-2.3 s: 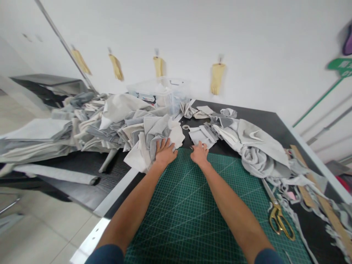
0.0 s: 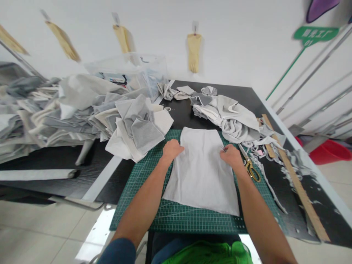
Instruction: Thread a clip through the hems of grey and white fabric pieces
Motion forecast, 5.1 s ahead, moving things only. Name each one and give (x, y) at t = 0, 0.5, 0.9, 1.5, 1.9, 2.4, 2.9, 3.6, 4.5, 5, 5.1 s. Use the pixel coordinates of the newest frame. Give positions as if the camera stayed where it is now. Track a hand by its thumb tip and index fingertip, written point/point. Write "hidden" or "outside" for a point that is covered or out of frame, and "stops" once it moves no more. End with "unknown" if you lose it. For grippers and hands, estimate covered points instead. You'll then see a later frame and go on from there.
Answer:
grey fabric piece: (202, 169) (201, 173) (205, 156) (203, 165) (201, 162) (208, 151) (208, 146) (207, 150) (205, 155) stops
small dark metal clip tool: (225, 149) (229, 148) (225, 149) (220, 150) (218, 151) (215, 152) (211, 154) (212, 154) (211, 154) (213, 152) (213, 152)
left hand: (181, 149)/(180, 149) (180, 147)/(185, 138) (179, 138)/(179, 128) (181, 148)/(180, 146) (185, 140)/(183, 133) (184, 143)/(186, 142) (195, 158)/(206, 147) (200, 152)/(196, 152) (203, 156)/(200, 156) (202, 150)/(195, 158) (202, 150)/(195, 158)
right hand: (223, 152)/(225, 149) (222, 151)/(221, 151) (229, 144)/(226, 142) (218, 152)/(215, 148) (219, 152)/(214, 149) (191, 168)/(193, 153) (204, 158)/(203, 146) (203, 153)/(206, 158) (204, 154)/(199, 153) (204, 150)/(204, 153) (204, 150)/(203, 154)

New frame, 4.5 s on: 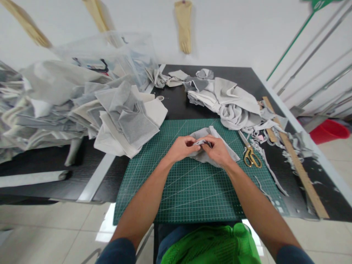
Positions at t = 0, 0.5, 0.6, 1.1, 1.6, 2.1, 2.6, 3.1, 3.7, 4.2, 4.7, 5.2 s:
grey fabric piece: (203, 145) (203, 148) (203, 148) (204, 150) (202, 149) (199, 146) (188, 142) (195, 144) (189, 140) (178, 142) (176, 145) (171, 145)
small dark metal clip tool: (209, 144) (212, 141) (212, 141) (211, 143) (213, 141) (211, 141) (211, 149) (216, 140) (215, 141) (216, 141) (212, 142) (213, 142)
left hand: (201, 147)/(198, 147) (199, 140)/(192, 150) (199, 140)/(193, 150) (201, 146)/(197, 147) (200, 143)/(198, 143) (192, 137)/(190, 138) (166, 132)/(168, 127) (185, 145)/(197, 139) (184, 149)/(189, 148) (192, 147)/(198, 147) (200, 143)/(191, 150) (200, 144)/(194, 141)
right hand: (201, 145)/(196, 144) (202, 140)/(201, 144) (202, 140)/(201, 144) (200, 141)/(200, 142) (203, 141)/(203, 138) (201, 142)/(200, 137) (205, 155)/(207, 156) (209, 141)/(210, 141) (212, 146)/(204, 138) (213, 146)/(207, 147) (200, 145)/(202, 147) (202, 141)/(202, 142)

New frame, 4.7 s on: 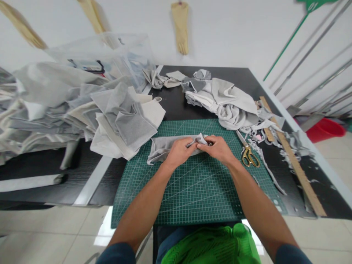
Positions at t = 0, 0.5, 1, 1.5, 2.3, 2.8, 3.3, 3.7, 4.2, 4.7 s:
grey fabric piece: (173, 146) (169, 147) (167, 149) (166, 151) stops
left hand: (198, 144)/(189, 151) (197, 145)/(192, 141) (196, 145)/(191, 139) (198, 142)/(197, 145) (196, 144)/(198, 145) (197, 142)/(197, 142) (196, 141)/(196, 141) (196, 143)/(197, 142) stops
right hand: (198, 146)/(200, 148) (200, 142)/(200, 143) (196, 145)/(196, 141) (199, 141)/(199, 142) (199, 141)/(198, 143) (200, 141)/(201, 143) (202, 142)/(202, 129) (199, 145)/(197, 139) stops

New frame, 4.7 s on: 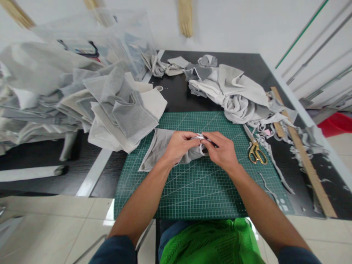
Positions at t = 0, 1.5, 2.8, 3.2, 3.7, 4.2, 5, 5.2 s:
grey fabric piece: (165, 146) (166, 146) (167, 146) (168, 146) (167, 148) (192, 159) (197, 150) (201, 143)
small dark metal clip tool: (210, 141) (215, 139) (212, 141) (212, 141) (214, 139) (216, 139) (219, 138) (220, 138)
left hand: (202, 141)/(204, 138) (202, 137)/(201, 137) (201, 137)/(201, 138) (203, 139)/(202, 138) (195, 131)/(194, 132) (203, 150)/(208, 149) (187, 136)/(183, 139) (185, 132)/(184, 135)
right hand: (204, 141)/(200, 135) (207, 138)/(209, 132) (205, 141)/(202, 135) (206, 140)/(201, 137) (205, 144)/(208, 130) unknown

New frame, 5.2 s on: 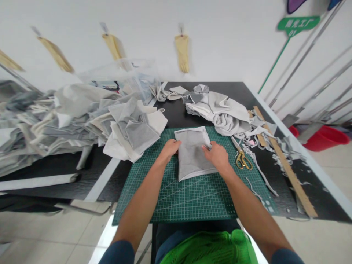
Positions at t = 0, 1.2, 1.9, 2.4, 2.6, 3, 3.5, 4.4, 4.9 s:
grey fabric piece: (194, 153) (162, 143) (143, 146) (150, 150) stops
white fabric piece: hidden hidden hidden hidden (199, 109) (197, 109) (195, 131) (194, 145) (194, 147)
small dark metal clip tool: (210, 147) (189, 135) (185, 139) (200, 123) (201, 124) (204, 126) (206, 130) (200, 147) (202, 147)
left hand: (181, 143)/(181, 146) (148, 139)/(146, 134) (163, 143)/(161, 136) (176, 136)/(175, 134) (183, 130)/(184, 130) (192, 127)/(194, 127) (184, 118)/(187, 121) (190, 144)/(190, 141) (191, 143)/(190, 142)
right hand: (203, 147)/(209, 146) (185, 137)/(184, 133) (183, 138)/(183, 136) (199, 122)/(198, 124) (203, 114)/(201, 115) (202, 113)/(202, 112) (204, 130)/(204, 131) (192, 149)/(195, 148) (195, 148)/(197, 152)

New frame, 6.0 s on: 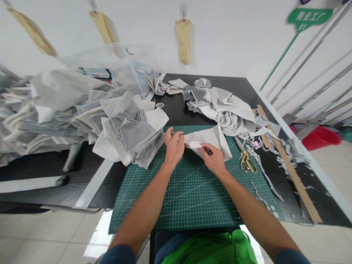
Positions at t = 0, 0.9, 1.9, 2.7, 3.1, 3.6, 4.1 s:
left hand: (183, 139)/(186, 136) (199, 150)/(200, 149) (200, 147)/(202, 145) (201, 147)/(202, 145) (201, 146)/(198, 139) (201, 146)/(200, 144) (200, 147)/(200, 146)
right hand: (201, 149)/(198, 147) (201, 149)/(202, 149) (203, 148)/(200, 141) (204, 148)/(200, 143) (205, 147)/(204, 141) (203, 149)/(201, 144) (204, 150)/(199, 146)

